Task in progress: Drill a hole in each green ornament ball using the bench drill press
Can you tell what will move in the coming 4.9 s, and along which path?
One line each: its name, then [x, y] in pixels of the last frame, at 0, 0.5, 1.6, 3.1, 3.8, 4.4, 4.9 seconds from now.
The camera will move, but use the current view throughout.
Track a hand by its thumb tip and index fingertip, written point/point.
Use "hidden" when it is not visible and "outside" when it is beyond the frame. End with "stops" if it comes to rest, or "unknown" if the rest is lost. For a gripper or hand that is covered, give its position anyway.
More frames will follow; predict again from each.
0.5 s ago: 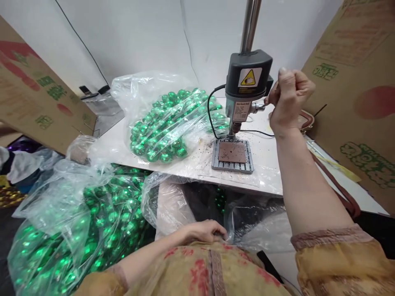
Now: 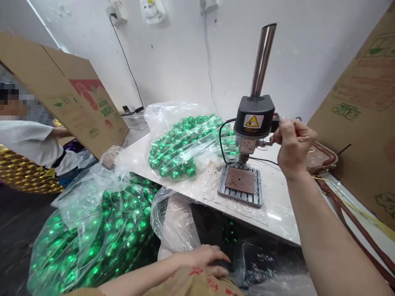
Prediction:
clear plastic bag of green ornaments: [182, 143] [183, 142] [188, 137] [188, 136] [187, 137] [189, 134] [189, 134]
shiny green ornament ball: hidden hidden hidden hidden hidden [218, 163] [230, 167]
left hand: [228, 274]/[232, 269] [169, 157]/[153, 155] [199, 168]/[187, 157] [200, 155]/[203, 150] [204, 154]/[206, 154] [216, 160]/[217, 156] [233, 165]/[226, 163]

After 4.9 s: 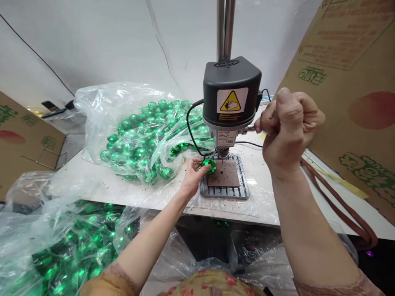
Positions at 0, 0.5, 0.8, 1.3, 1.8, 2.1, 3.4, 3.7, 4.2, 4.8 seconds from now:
shiny green ornament ball: [209, 166] [218, 163] [221, 165] [223, 168] [223, 169] [223, 169] [222, 169] [223, 193] hidden hidden
left hand: [211, 164]/[203, 161] [221, 164]/[214, 154] [223, 169]/[217, 157] [228, 172]/[221, 162] [228, 173]/[221, 162] [228, 173]/[221, 162] [228, 172]/[221, 162] [230, 202]/[227, 190] [200, 183]/[207, 179] [200, 156]/[196, 149]
right hand: [281, 88]/[284, 125] [280, 91]/[283, 125] [278, 93]/[284, 124] [282, 87]/[284, 124] [271, 115]/[283, 147] [268, 122]/[282, 152] [269, 125]/[276, 153] [271, 77]/[285, 114] [277, 85]/[288, 118] [274, 84]/[281, 117]

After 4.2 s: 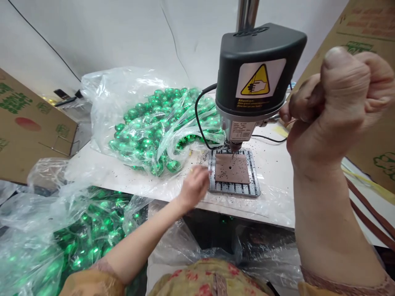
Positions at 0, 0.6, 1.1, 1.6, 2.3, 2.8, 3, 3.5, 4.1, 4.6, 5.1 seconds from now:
drill press feed lever: [276, 118] [279, 118] [283, 115] [285, 116] [281, 117] stops
shiny green ornament ball: hidden [199, 148] [221, 156] [229, 159] [232, 163] [232, 163] [232, 163] [232, 164] [231, 163] [233, 229] hidden
left hand: [206, 177]/[214, 174] [207, 149]/[203, 141] [226, 160]/[219, 147] [234, 167]/[226, 151] [239, 169]/[230, 156] [238, 169]/[230, 156] [238, 169]/[230, 156] [238, 169]/[230, 157] [238, 167]/[229, 155] [232, 238]/[242, 239] [196, 155]/[201, 151]
right hand: [330, 54]/[338, 103] [326, 52]/[326, 103] [341, 45]/[328, 101] [355, 35]/[329, 104] [329, 70]/[326, 123] [308, 110]/[313, 150] [307, 115]/[312, 151] [295, 135]/[306, 159] [319, 86]/[313, 134] [330, 62]/[326, 110] [334, 63]/[321, 114]

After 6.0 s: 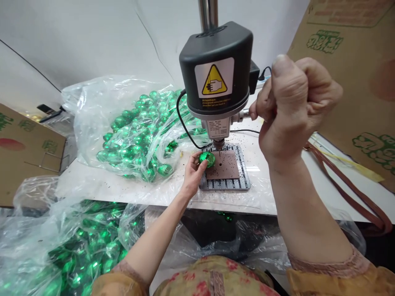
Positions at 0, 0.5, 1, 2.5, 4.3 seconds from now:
shiny green ornament ball: [207, 160] [216, 158] [221, 160] [221, 160] hidden
left hand: [207, 159]/[202, 152] [221, 162]/[213, 151] [228, 166]/[219, 153] [228, 166]/[219, 154] unknown
right hand: [276, 60]/[281, 106] [282, 53]/[282, 104] [275, 68]/[281, 117] [258, 133]/[270, 156] [278, 71]/[275, 118]

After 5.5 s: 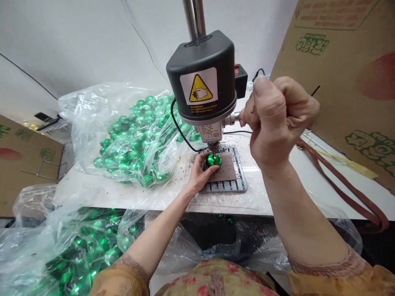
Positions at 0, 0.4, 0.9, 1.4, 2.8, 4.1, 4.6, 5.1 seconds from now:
left hand: [219, 164]/[210, 154] [224, 169]/[215, 156] [224, 169]/[216, 156] [224, 169]/[215, 157] [216, 197]/[212, 188] [196, 107]/[193, 111] unknown
right hand: [258, 77]/[266, 122] [254, 86]/[267, 126] [253, 112]/[266, 145] [250, 132]/[268, 153] [256, 66]/[263, 114] [256, 72]/[264, 118] [254, 75]/[258, 119] [255, 77]/[262, 120]

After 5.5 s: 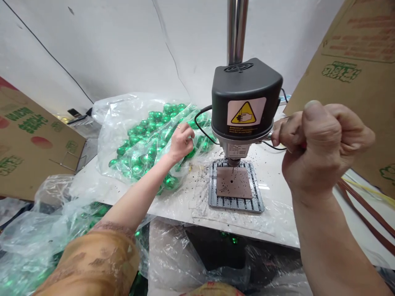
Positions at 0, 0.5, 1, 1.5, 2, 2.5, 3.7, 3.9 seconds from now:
drill press feed lever: [270, 136] [272, 139] [273, 139] [275, 139] [279, 139] [279, 140] [273, 143] [274, 143]
shiny green ornament ball: hidden hidden [212, 172] [218, 175] [228, 173] [233, 178] stops
left hand: [193, 140]/[195, 140] [190, 157]/[194, 146] [208, 164]/[210, 159] [224, 179]/[217, 166] [230, 177]/[225, 166] [241, 185]/[233, 170] stops
right hand: [309, 106]/[303, 146] [309, 106]/[304, 145] [310, 106]/[306, 145] [314, 103]/[308, 145] [314, 103]/[306, 143] [317, 103]/[308, 143] [286, 156]/[304, 179] [285, 160]/[303, 182]

